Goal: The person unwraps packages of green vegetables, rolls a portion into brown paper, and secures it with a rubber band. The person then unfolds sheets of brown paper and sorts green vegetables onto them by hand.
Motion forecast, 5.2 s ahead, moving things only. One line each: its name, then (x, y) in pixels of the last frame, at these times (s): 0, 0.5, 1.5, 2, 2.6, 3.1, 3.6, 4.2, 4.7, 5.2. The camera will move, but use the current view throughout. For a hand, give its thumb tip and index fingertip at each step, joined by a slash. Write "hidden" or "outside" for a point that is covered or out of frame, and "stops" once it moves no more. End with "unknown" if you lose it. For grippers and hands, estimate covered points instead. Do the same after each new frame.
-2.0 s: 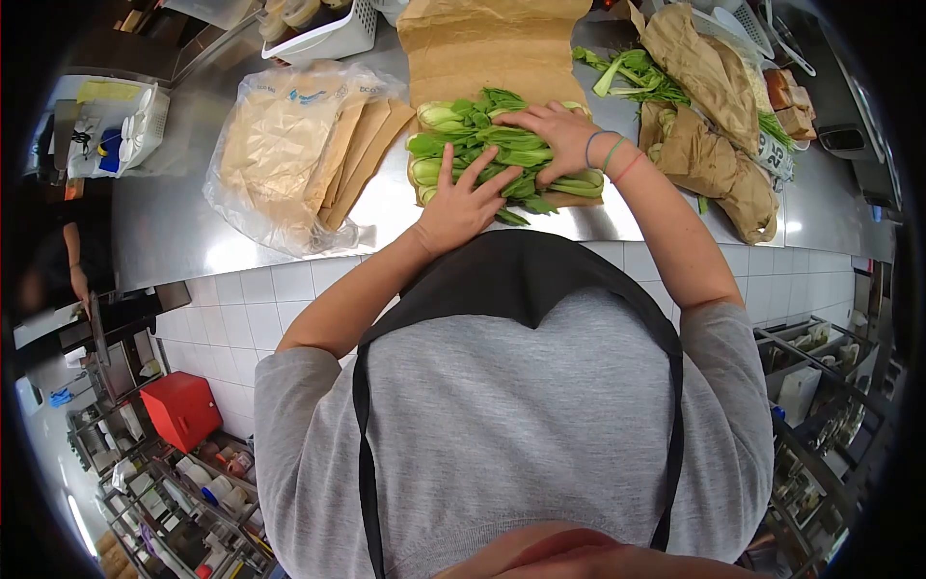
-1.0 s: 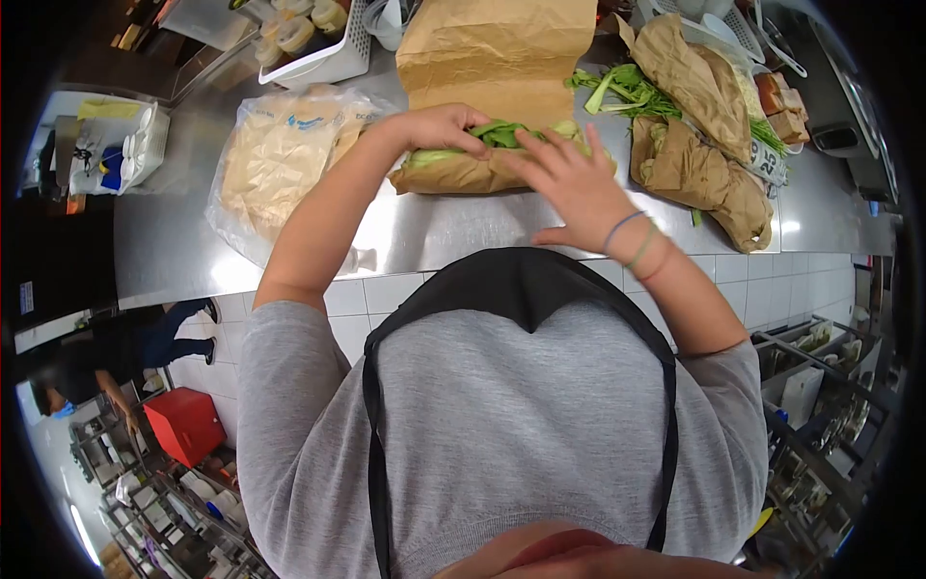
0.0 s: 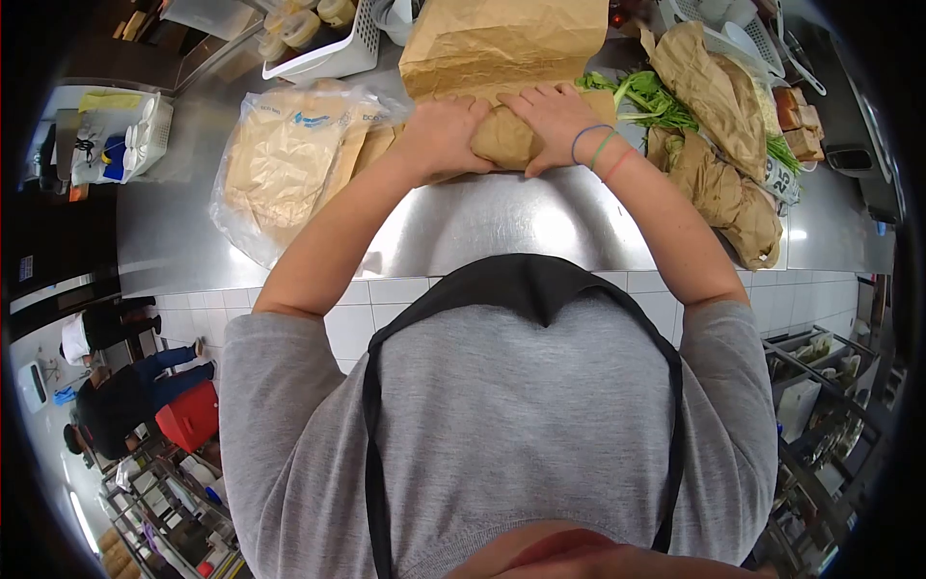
brown paper sheet: (503, 123) (495, 126) (507, 124) (511, 141) (511, 132) (509, 109) (514, 138) (518, 139) (513, 140) (514, 152)
left hand: (489, 164)/(480, 115) (479, 162)/(483, 119) (492, 168)/(493, 98) (484, 176)/(494, 142) (489, 148)/(506, 126) (501, 146)/(500, 85) (493, 169)/(499, 134) (504, 156)/(505, 121) (499, 131)/(482, 112) (509, 142)/(496, 116)
right hand: (534, 164)/(508, 106) (527, 167)/(502, 121) (540, 154)/(507, 116) (532, 169)/(517, 163) (519, 178)/(509, 97) (521, 130)/(509, 86) (531, 186)/(523, 120) (537, 155)/(523, 120) (530, 127)/(508, 74) (528, 149)/(530, 120)

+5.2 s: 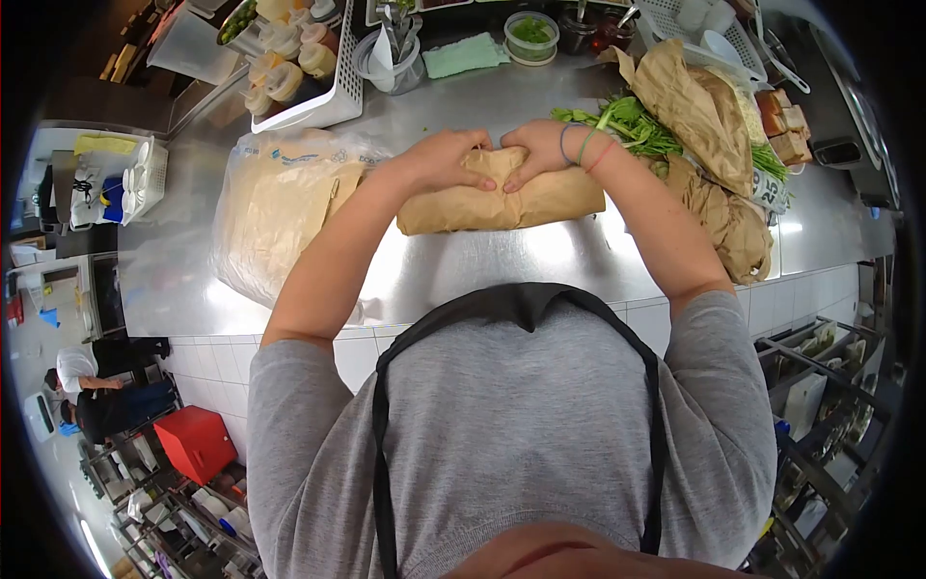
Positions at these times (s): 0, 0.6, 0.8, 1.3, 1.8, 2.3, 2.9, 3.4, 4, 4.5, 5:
brown paper sheet: (501, 195) (489, 194) (504, 217) (514, 212) (515, 194) (482, 192) (520, 195) (523, 193) (485, 182) (491, 185) (501, 190)
blue rubber band: hidden hidden hidden hidden (599, 204) (598, 199) (529, 200) (578, 167) (518, 197) (514, 180) (529, 179)
left hand: (493, 191)/(480, 163) (485, 211)/(474, 180) (505, 236)/(506, 196) (505, 225)/(508, 197) (511, 201)/(504, 172) (590, 222)/(580, 211) (526, 216)/(514, 172) (527, 213)/(516, 178) (486, 196)/(468, 161) (486, 180)/(481, 171) (482, 188)/(500, 182)
right hand: (513, 196)/(514, 163) (549, 194)/(558, 102) (512, 237)/(494, 175) (506, 174)/(514, 154) (522, 210)/(523, 161) (532, 190)/(526, 168) (535, 217)/(532, 178) (652, 212)/(640, 179) (610, 260)/(610, 254) (648, 199)/(633, 222) (648, 197)/(628, 147)

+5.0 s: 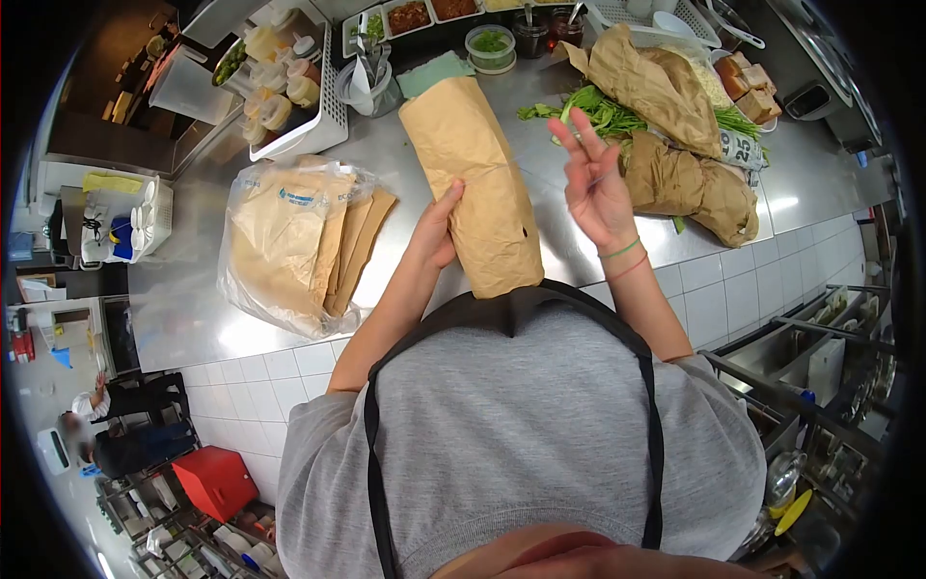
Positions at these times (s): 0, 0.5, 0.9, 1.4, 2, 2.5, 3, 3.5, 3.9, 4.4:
bunch of bok choy: hidden hidden hidden hidden (443, 101) (480, 120) (488, 124) hidden hidden hidden
brown paper sheet: (475, 184) (451, 187) (452, 198) (447, 186) (460, 185) (472, 205) (476, 209) (486, 206) (496, 206) (496, 222)
blue rubber band: (499, 171) (458, 184) (473, 198) (457, 166) (478, 186) (507, 191) (496, 169) (502, 162) (508, 149) (511, 185)
left hand: (455, 183)/(474, 179) (418, 154)/(439, 155) (407, 166)/(435, 162) (417, 157)/(429, 149) (451, 175)/(449, 159) (482, 179)/(459, 110) (503, 171)/(480, 113) (521, 169)/(491, 109) (531, 167)/(487, 111) (509, 233)/(483, 197)
right hand: (597, 153)/(570, 115) (491, 193)/(486, 151) (526, 195)/(528, 222) (502, 160)/(488, 133) (561, 82)/(530, 71) (496, 162)/(492, 96) (490, 164)/(490, 105) (492, 168)/(513, 112) (496, 164)/(509, 118) (522, 211)/(505, 169)

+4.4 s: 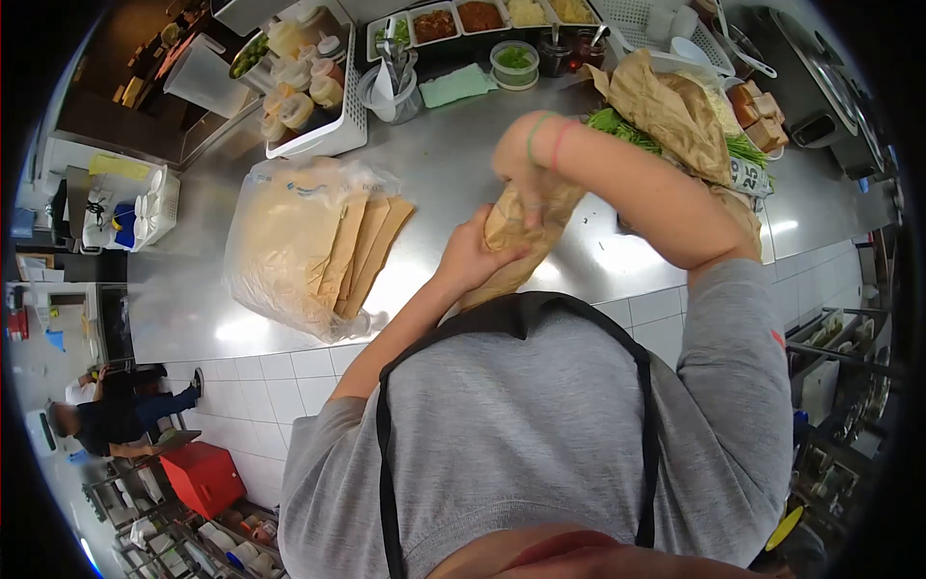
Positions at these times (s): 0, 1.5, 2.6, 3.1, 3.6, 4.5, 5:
brown paper sheet: (518, 239) (469, 188) (446, 181) (618, 175) (821, 220) (786, 201) (786, 201)
blue rubber band: (531, 203) (479, 170) (450, 169) (626, 169) hidden hidden hidden
crumpled paper package of bok choy: (735, 214) (735, 214) (735, 214) (735, 214) (735, 214) (702, 209) (689, 194)
left hand: (530, 251)/(505, 213) (447, 205)/(463, 184) (437, 186)/(436, 177) (597, 175)/(583, 138) (494, 210)/(483, 188) (449, 259)/(442, 241) (380, 256)/(372, 243)
right hand: (546, 230)/(529, 187) (525, 163)/(521, 148) (548, 222)/(545, 222) (634, 210)/(620, 175) (832, 233)/(820, 216) (695, 231)/(704, 184) (705, 232)/(714, 184)

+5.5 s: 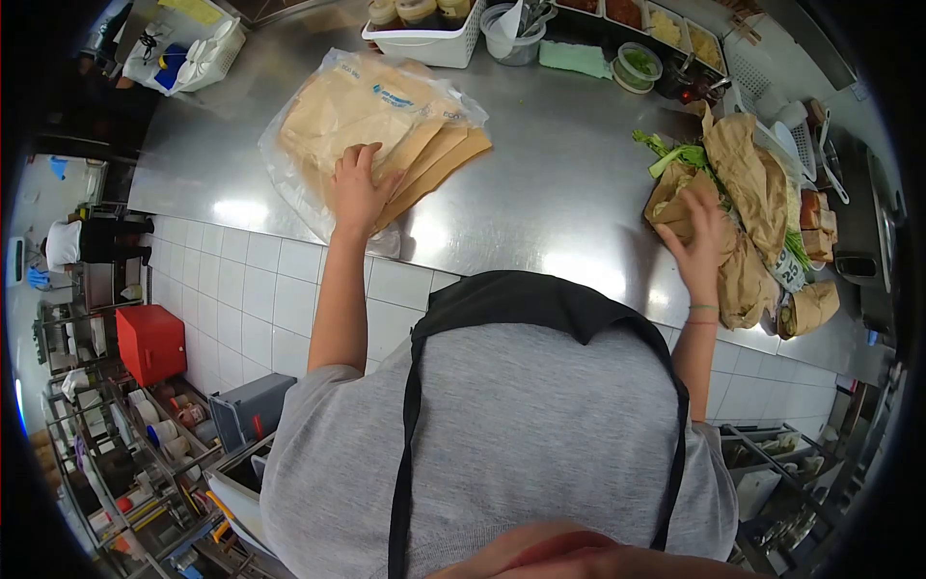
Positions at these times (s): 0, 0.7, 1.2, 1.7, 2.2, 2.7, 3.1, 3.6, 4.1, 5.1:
plastic bag of brown paper sheets: (369, 138) (354, 135) (350, 131) (374, 142) (369, 142) (363, 143) (352, 151) (345, 153) (343, 154) (315, 152)
brown paper sheet: (456, 156) (441, 158) (454, 164) (482, 172) (505, 146) (526, 119) (501, 146) (530, 140) (545, 144) (530, 136)
left hand: (400, 172)/(380, 147) (415, 162)/(417, 132) (403, 124)/(409, 89) (398, 196)/(388, 143) unknown
right hand: (661, 226)/(683, 193) (454, 141)/(460, 149) (512, 170)/(512, 183) (459, 178)/(454, 188) (504, 163)/(494, 170) (514, 137)/(493, 140) (500, 152)/(485, 160) (519, 169)/(508, 172) (563, 141)/(549, 139) (583, 176)/(576, 186)

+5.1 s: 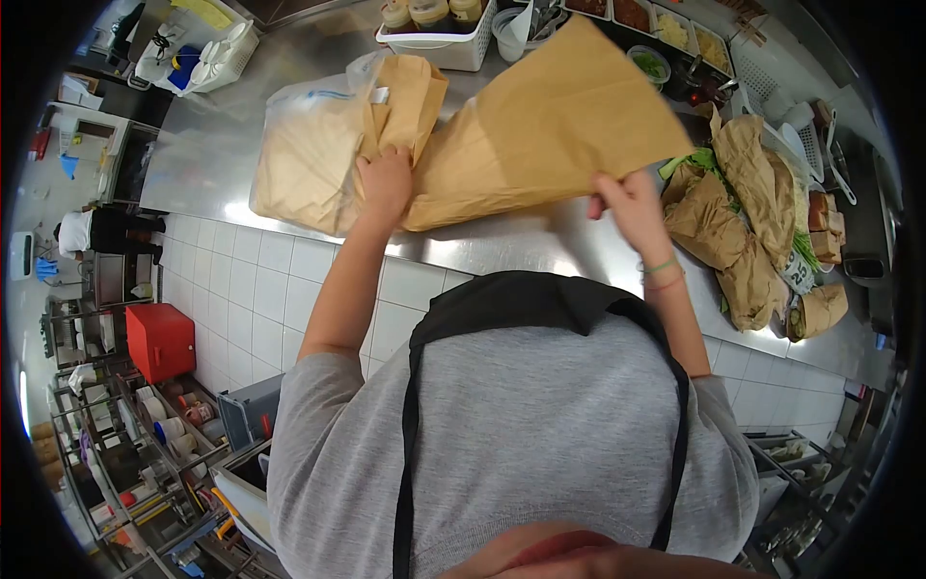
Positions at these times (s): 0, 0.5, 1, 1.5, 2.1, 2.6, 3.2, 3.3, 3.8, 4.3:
crumpled paper package of bok choy: (725, 243) (725, 243) (725, 243) (725, 243) (743, 257) (751, 264) (743, 271) (737, 273) (740, 279) (731, 277)
plastic bag of brown paper sheets: (330, 152) (314, 150) (340, 136) stops
brown paper sheet: (543, 138) (663, 169) (663, 153) (583, 138) (618, 120) stops
left hand: (401, 168)/(400, 158) (404, 158)/(386, 130) (546, 170)/(548, 119) (490, 241)/(487, 207) (690, 253)/(716, 230) (707, 266)/(749, 221) (702, 268)/(741, 259) (690, 268)/(731, 262) (729, 308)/(762, 277) (717, 305)/(764, 292)
right hand: (594, 176)/(588, 186) (764, 203)/(770, 186) (769, 127)/(760, 93) (733, 257)/(744, 210) (741, 257)/(741, 264) (753, 260)/(744, 260) (773, 315)/(768, 317) (771, 299)/(767, 301) (769, 312)/(763, 311) (744, 315)/(739, 308)

